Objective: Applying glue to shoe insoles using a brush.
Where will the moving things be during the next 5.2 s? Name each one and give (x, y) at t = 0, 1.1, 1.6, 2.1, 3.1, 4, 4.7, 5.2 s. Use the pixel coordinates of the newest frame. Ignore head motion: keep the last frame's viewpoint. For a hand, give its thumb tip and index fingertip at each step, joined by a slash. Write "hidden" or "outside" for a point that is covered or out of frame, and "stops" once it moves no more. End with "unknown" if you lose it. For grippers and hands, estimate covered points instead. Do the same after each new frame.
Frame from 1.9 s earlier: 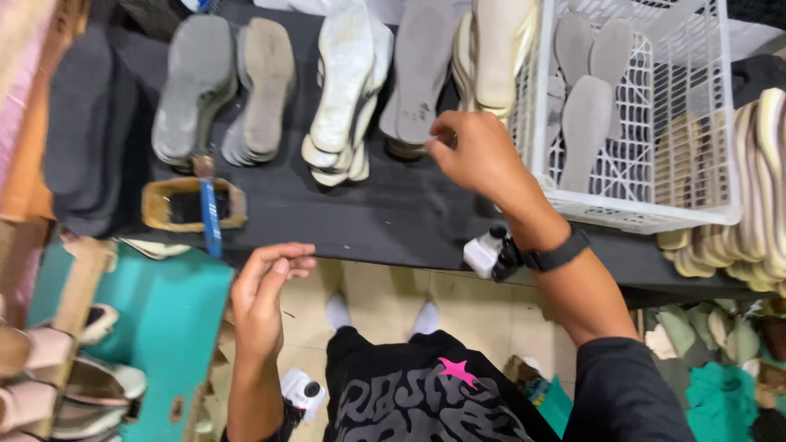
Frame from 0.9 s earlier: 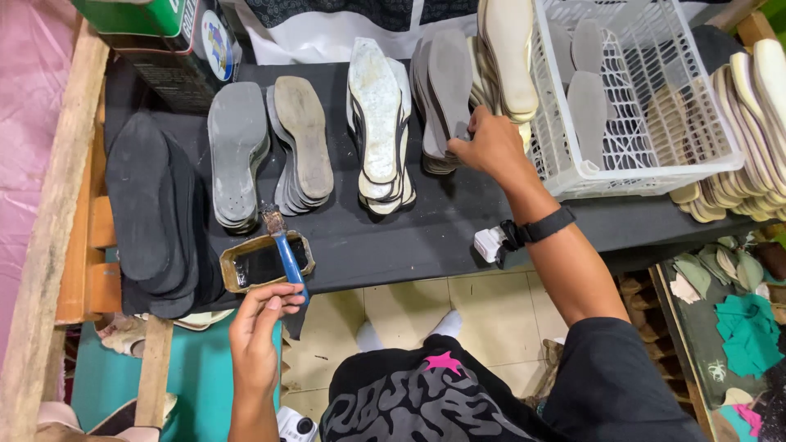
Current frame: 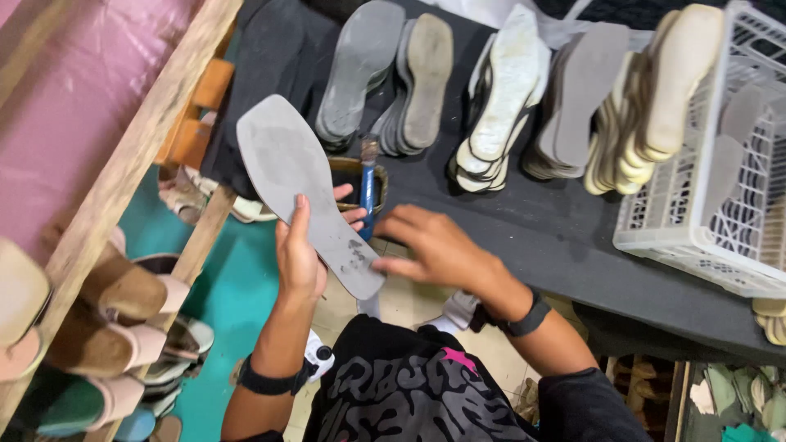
gray insole with dark heel marks: (307, 194) (285, 224) (289, 225) (288, 222) (316, 221) (565, 247) (660, 295) (649, 272)
blue-handled glue brush: (367, 188) (381, 191) (366, 202) (393, 187) (396, 206) (657, 239) outside (717, 358)
left hand: (299, 195)/(324, 179) (272, 218)/(305, 205) (279, 219)/(305, 205) (271, 217)/(306, 204) (267, 211)/(329, 202) (547, 218)/(570, 232) (651, 268)/(658, 274) (650, 254)/(645, 243)
right hand: (374, 275)/(374, 240) (378, 200)/(380, 188) (356, 207)/(355, 194) (396, 190)/(401, 178) (394, 212)/(394, 202) (675, 264)/(694, 260) outside (732, 379)/(756, 376)

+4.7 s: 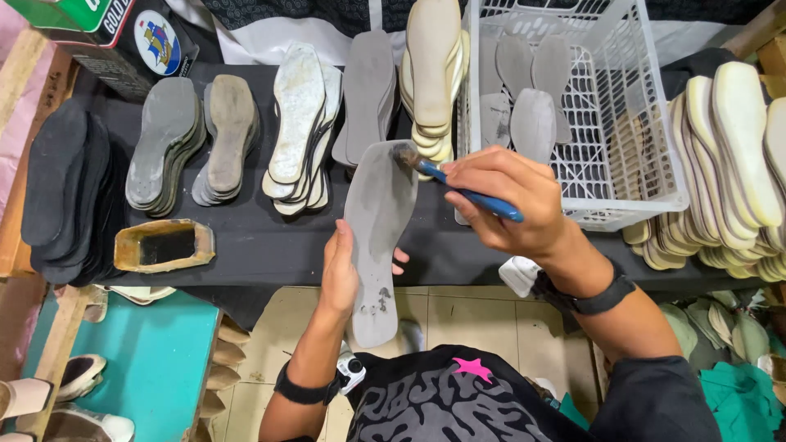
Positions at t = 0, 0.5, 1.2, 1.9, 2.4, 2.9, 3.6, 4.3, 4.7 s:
gray insole with dark heel marks: (377, 241) (367, 223) (363, 229) (361, 208) (361, 216) (351, 195) (337, 178) (356, 205) (364, 205)
blue-handled glue brush: (454, 183) (410, 283) (420, 228) (405, 238) (423, 251) (428, 290) (433, 272) (361, 193) (400, 131)
left hand: (336, 220)/(386, 221) (325, 207)/(366, 197) (319, 213)/(366, 202) (319, 203)/(364, 191) (317, 198)/(366, 190) (305, 182)/(355, 171) (291, 175)/(344, 160) (315, 194)/(365, 188) (323, 192)/(369, 186)
right hand: (445, 197)/(455, 181) (410, 300)/(412, 289) (418, 244)/(418, 235) (407, 248)/(407, 242) (421, 267)/(422, 261) (428, 307)/(423, 298) (429, 283)/(428, 275) (366, 197)/(366, 190) (402, 131)/(403, 126)

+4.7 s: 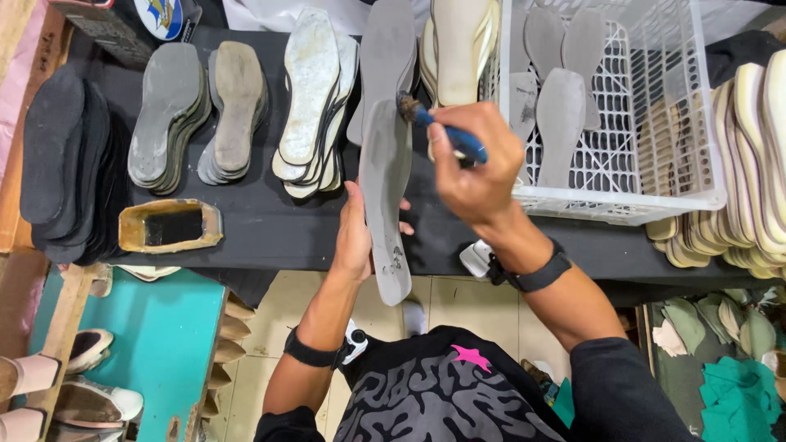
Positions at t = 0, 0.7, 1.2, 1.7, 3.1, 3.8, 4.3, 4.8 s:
gray insole with dark heel marks: (386, 199) (392, 212) (380, 225) (374, 225) (365, 249) (366, 248) (367, 255) (308, 215)
blue-handled glue brush: (440, 126) (458, 154) (446, 209) (400, 283) (393, 314) (390, 305) (429, 223) (325, 299)
left hand: (342, 185)/(391, 177) (353, 192)/(394, 177) (333, 202)/(386, 197) (312, 210)/(380, 206) (320, 223)/(377, 212) (323, 223)/(377, 211) (329, 223)/(384, 218) (259, 187)/(317, 176)
right hand: (441, 126)/(444, 120) (457, 158)/(465, 149) (435, 224)/(442, 216) (413, 298)/(402, 286) (404, 324)/(396, 316) (401, 315)/(390, 308) (423, 233)/(425, 226) (324, 318)/(320, 311)

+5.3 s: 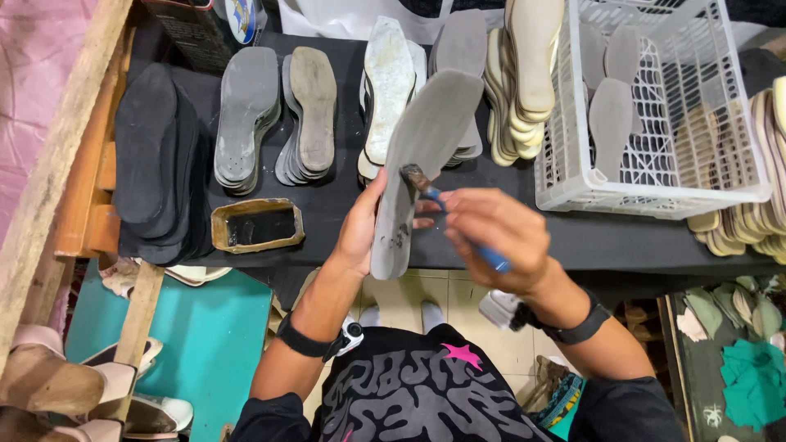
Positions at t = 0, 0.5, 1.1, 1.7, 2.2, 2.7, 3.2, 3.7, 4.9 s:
gray insole with dark heel marks: (411, 169) (405, 182) (401, 192) (370, 195) (382, 188) (414, 174) (410, 161) (403, 172) (402, 171)
blue-handled glue brush: (452, 215) (439, 234) (396, 297) (357, 313) (383, 273) (446, 254) (439, 299) (428, 258) (434, 287)
left hand: (379, 171)/(424, 174) (369, 176)/(409, 182) (366, 185)/(402, 183) (336, 194)/(376, 190) (344, 193)/(382, 184) (373, 179)/(408, 166) (370, 169)/(405, 159) (369, 175)/(403, 163) (361, 177)/(393, 164)
right hand: (455, 221)/(458, 214) (430, 247)/(434, 241) (395, 312)/(395, 305) (357, 328)/(353, 318) (385, 278)/(390, 272) (440, 261)/(441, 254) (434, 317)/(436, 308) (426, 268)/(429, 261) (430, 300)/(431, 292)

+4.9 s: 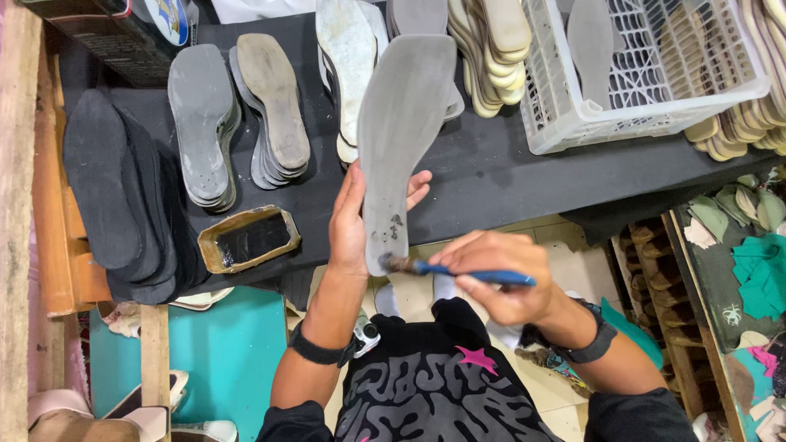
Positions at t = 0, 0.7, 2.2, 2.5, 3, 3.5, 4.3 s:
gray insole with dark heel marks: (393, 152) (432, 125) (507, 131) (491, 136) (484, 140) (494, 168) (527, 174)
blue-handled glue brush: (456, 271) (512, 236) (663, 248) (674, 262) (640, 254) (614, 140) (659, 135)
left hand: (351, 169)/(382, 146) (392, 159)/(416, 136) (483, 178)/(505, 142) (472, 185)/(492, 146) (469, 180)/(466, 146) (467, 186)/(476, 154) (506, 179)/(510, 152)
right hand: (454, 285)/(454, 278) (508, 246)/(512, 242) (660, 258)/(670, 250) (673, 276)/(685, 272) (635, 266)/(644, 261) (607, 158)/(622, 148) (642, 153)/(664, 140)

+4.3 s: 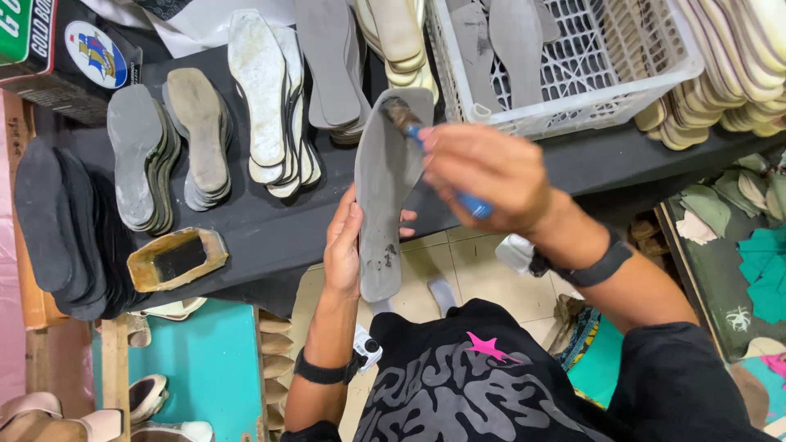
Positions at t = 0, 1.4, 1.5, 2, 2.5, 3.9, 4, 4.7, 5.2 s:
gray insole with dark heel marks: (384, 194) (428, 184) (413, 181) (414, 192) (409, 186) (406, 185) (407, 191) (408, 194) (405, 187)
blue-handled glue brush: (434, 156) (483, 159) (466, 200) (501, 171) (477, 250) (468, 241) (476, 228) (479, 207) (467, 233)
left hand: (352, 202)/(371, 173) (361, 196)/(418, 162) (340, 192)/(403, 159) (360, 196)/(426, 196) (365, 184)/(418, 178) (366, 180)/(407, 168) (368, 184)/(409, 174) (370, 185)/(415, 187) (365, 182)/(418, 183)
right hand: (429, 174)/(432, 162) (480, 171)/(483, 160) (470, 215)/(469, 201) (494, 185)/(498, 172) (489, 269)/(480, 254) (478, 260)/(470, 246) (479, 245)/(474, 234) (480, 219)/(480, 209) (473, 245)/(467, 232)

